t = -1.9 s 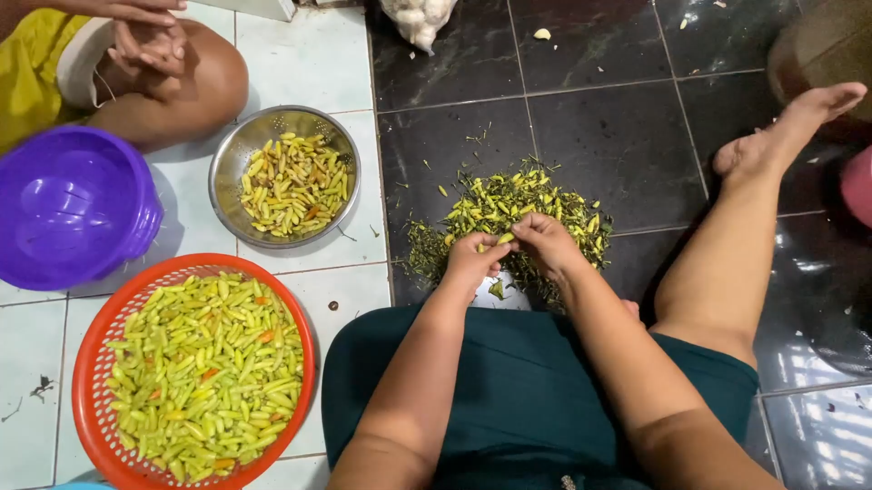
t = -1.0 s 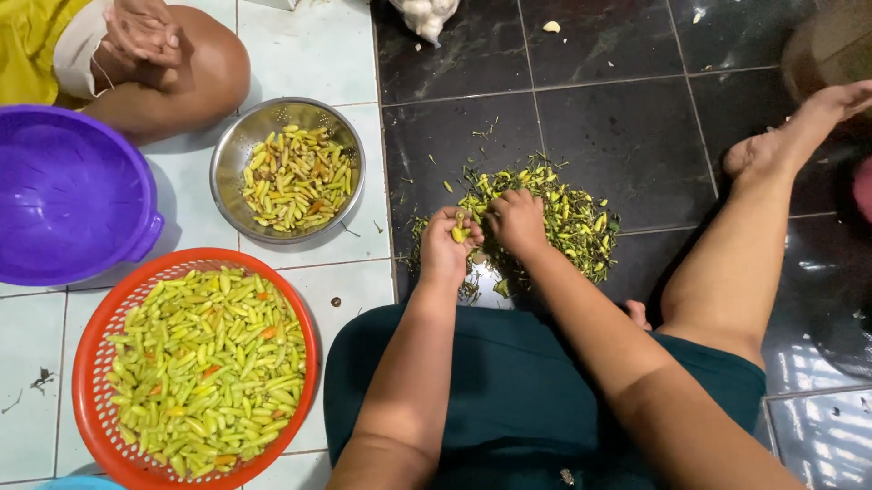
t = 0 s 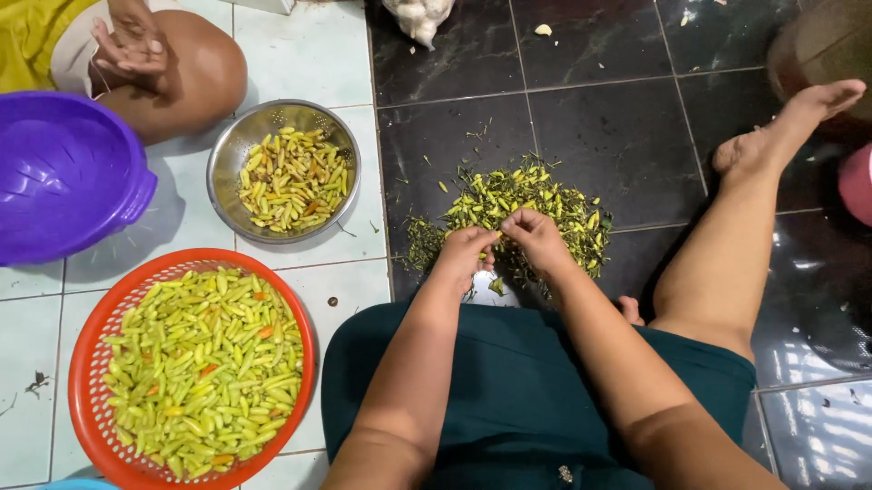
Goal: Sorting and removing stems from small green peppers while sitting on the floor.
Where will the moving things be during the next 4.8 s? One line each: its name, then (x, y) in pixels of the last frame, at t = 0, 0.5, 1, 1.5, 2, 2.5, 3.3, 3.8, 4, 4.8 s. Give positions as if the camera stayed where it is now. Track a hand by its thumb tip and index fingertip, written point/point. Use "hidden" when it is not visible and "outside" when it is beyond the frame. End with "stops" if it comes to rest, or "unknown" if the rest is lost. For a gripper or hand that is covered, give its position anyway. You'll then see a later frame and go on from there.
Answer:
handful of small green peppers: (452, 229) (451, 227) (456, 237) (478, 241) (479, 236) (468, 228) (455, 229) (422, 223) (424, 224) (452, 231)
left hand: (496, 232)/(496, 239) (443, 211)/(451, 211) (453, 209)/(464, 218) (489, 217)/(491, 221) (488, 214)/(488, 217) (490, 218)/(490, 221) (450, 208)/(454, 210) (405, 205)/(410, 203) (409, 206)/(414, 204) (442, 205)/(451, 207)
right hand: (501, 226)/(505, 229) (491, 213)/(489, 206) (489, 206)/(489, 204) (495, 231)/(500, 224) (497, 231)/(502, 226) (505, 227)/(509, 231) (517, 231)/(526, 231) (519, 206)/(522, 202) (484, 195)/(485, 192) (505, 209)/(499, 208)

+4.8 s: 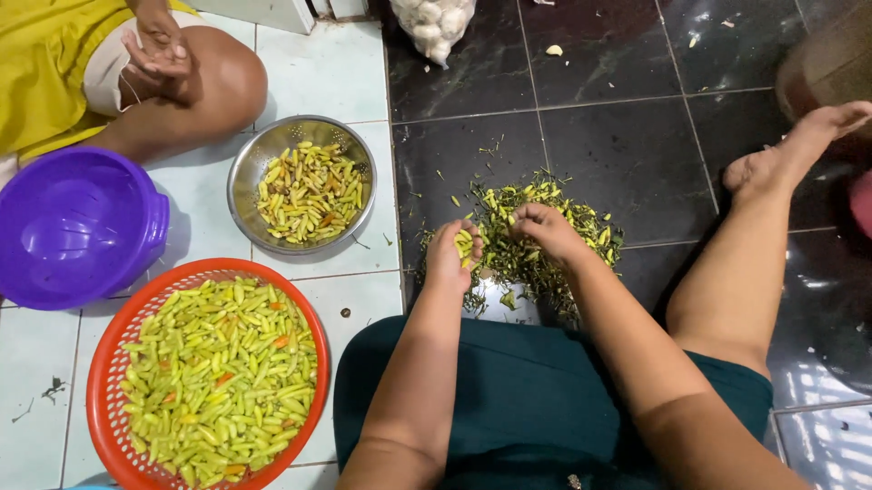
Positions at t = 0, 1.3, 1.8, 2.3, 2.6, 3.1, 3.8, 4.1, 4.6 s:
handful of small green peppers: (465, 246) (488, 255) (473, 243) (454, 242) (460, 243) (479, 252) (474, 248) (448, 239) (374, 231)
left hand: (456, 221)/(465, 223) (507, 239)/(505, 236) (483, 227)/(481, 229) (448, 221)/(451, 220) (454, 218)/(455, 221) (493, 238)/(490, 232) (493, 236)/(491, 236) (453, 223)/(456, 226) (355, 207)/(360, 206)
right hand: (518, 226)/(511, 225) (516, 242)/(505, 215) (520, 226)/(515, 207) (486, 237)/(481, 223) (495, 228)/(506, 230) (509, 232)/(512, 234) (508, 232)/(518, 242) (507, 288)/(501, 281) (493, 294)/(496, 289)

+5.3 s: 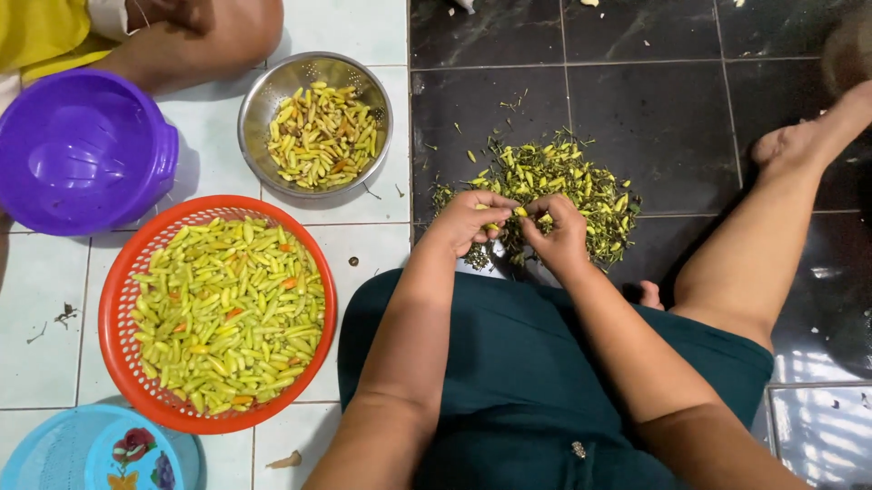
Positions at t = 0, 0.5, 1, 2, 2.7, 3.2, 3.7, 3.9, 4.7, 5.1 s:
handful of small green peppers: (489, 218) (489, 218) (490, 222) (428, 189) (471, 210) (445, 193) (472, 214) (471, 210) (474, 201) (468, 201)
left hand: (509, 213)/(513, 204) (511, 214)/(513, 203) (514, 215)/(513, 205) (423, 169)/(432, 168) (474, 178)/(487, 191) (443, 163)/(452, 173) (489, 194)/(484, 200) (489, 197)/(484, 197) (494, 195)/(490, 195) (480, 181)/(481, 184)
right hand: (522, 217)/(531, 211) (524, 211)/(521, 218) (522, 210)/(524, 216) (479, 225)/(478, 219) (502, 195)/(501, 183) (472, 209)/(473, 205) (494, 202)/(493, 192) (492, 205)/(493, 191) (506, 191)/(507, 196) (511, 218)/(512, 212)

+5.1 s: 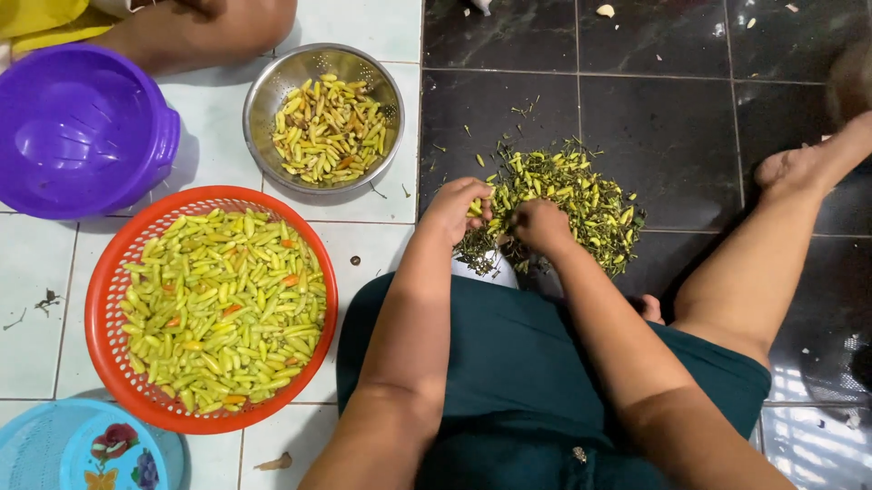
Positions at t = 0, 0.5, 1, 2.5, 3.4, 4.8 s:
handful of small green peppers: (477, 207) (474, 200) (480, 212) (469, 198) (459, 201) (434, 210)
left hand: (491, 188)/(491, 190) (485, 175)/(491, 177) (494, 194)/(495, 193) (476, 186)/(482, 177) (435, 164)/(475, 186) (427, 186)/(440, 186)
right hand: (516, 227)/(518, 221) (501, 222)/(505, 215) (526, 209)/(527, 200) (492, 217)/(496, 217) (489, 220)/(495, 220) (511, 242)/(511, 236)

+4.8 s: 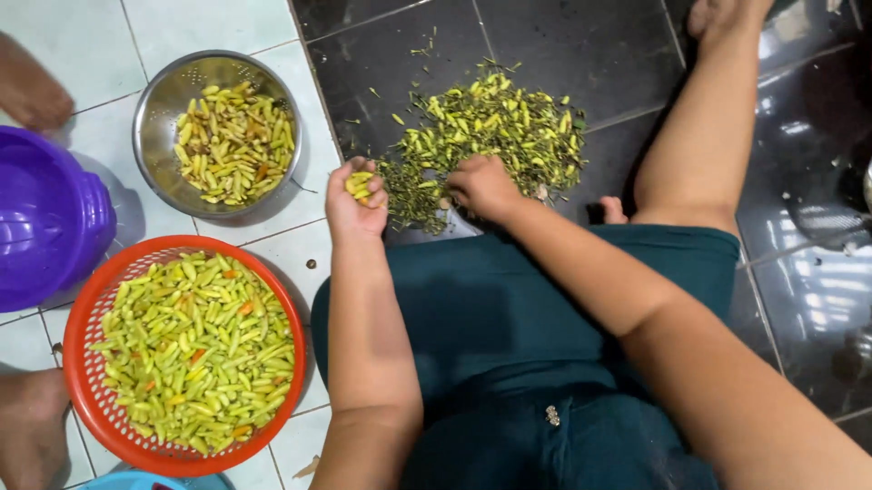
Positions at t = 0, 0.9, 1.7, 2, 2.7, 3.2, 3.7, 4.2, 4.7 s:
handful of small green peppers: (360, 185) (387, 182) (422, 186) (420, 177) (405, 170) (405, 176) (430, 184) (439, 182) (430, 174)
left hand: (343, 163)/(356, 159) (375, 151)/(390, 158) (431, 172)/(431, 174) (428, 159)/(429, 166) (403, 145)/(406, 150) (408, 157)/(411, 151) (439, 168)/(440, 168) (446, 172)/(446, 175) (432, 176)/(429, 176)
right hand: (451, 193)/(450, 186) (427, 186)/(431, 179) (444, 169)/(449, 168) (446, 160)/(448, 159) (446, 188)/(449, 180) (452, 186)/(456, 181) (441, 167)/(447, 163) (455, 161)/(462, 172) (439, 178)/(451, 173)

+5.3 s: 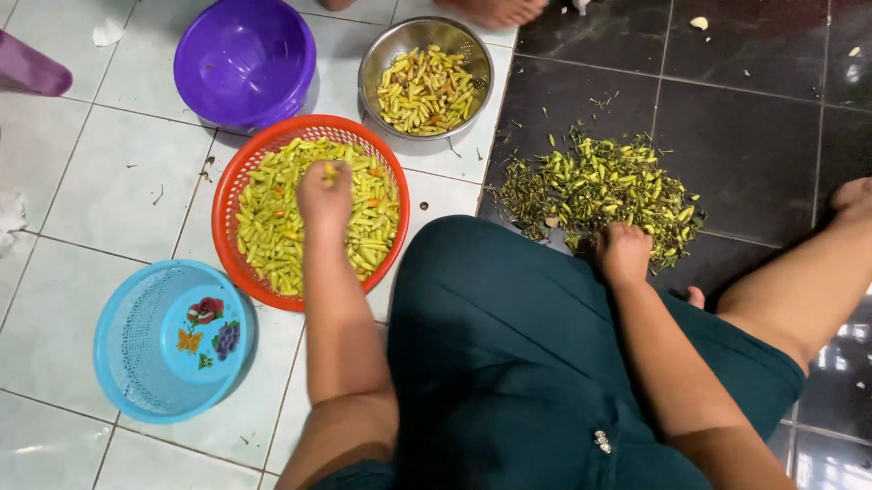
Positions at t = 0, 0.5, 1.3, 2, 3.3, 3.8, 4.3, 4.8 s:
small green pepper: hidden hidden hidden hidden hidden (559, 183) (556, 180) (552, 165)
left hand: (349, 170)/(345, 167) (392, 169)/(377, 154) (529, 150)/(529, 154) (533, 156)/(534, 159) (518, 153)/(529, 157) (558, 188)/(555, 194) (558, 187)/(553, 186) (548, 165)/(554, 170)
right hand: (598, 235)/(608, 234) (603, 234)/(615, 228) (578, 195)/(578, 192) (565, 177)/(570, 171) (556, 169)/(561, 168) (567, 179)/(568, 174) (562, 173)/(565, 174) (577, 226)/(577, 221)

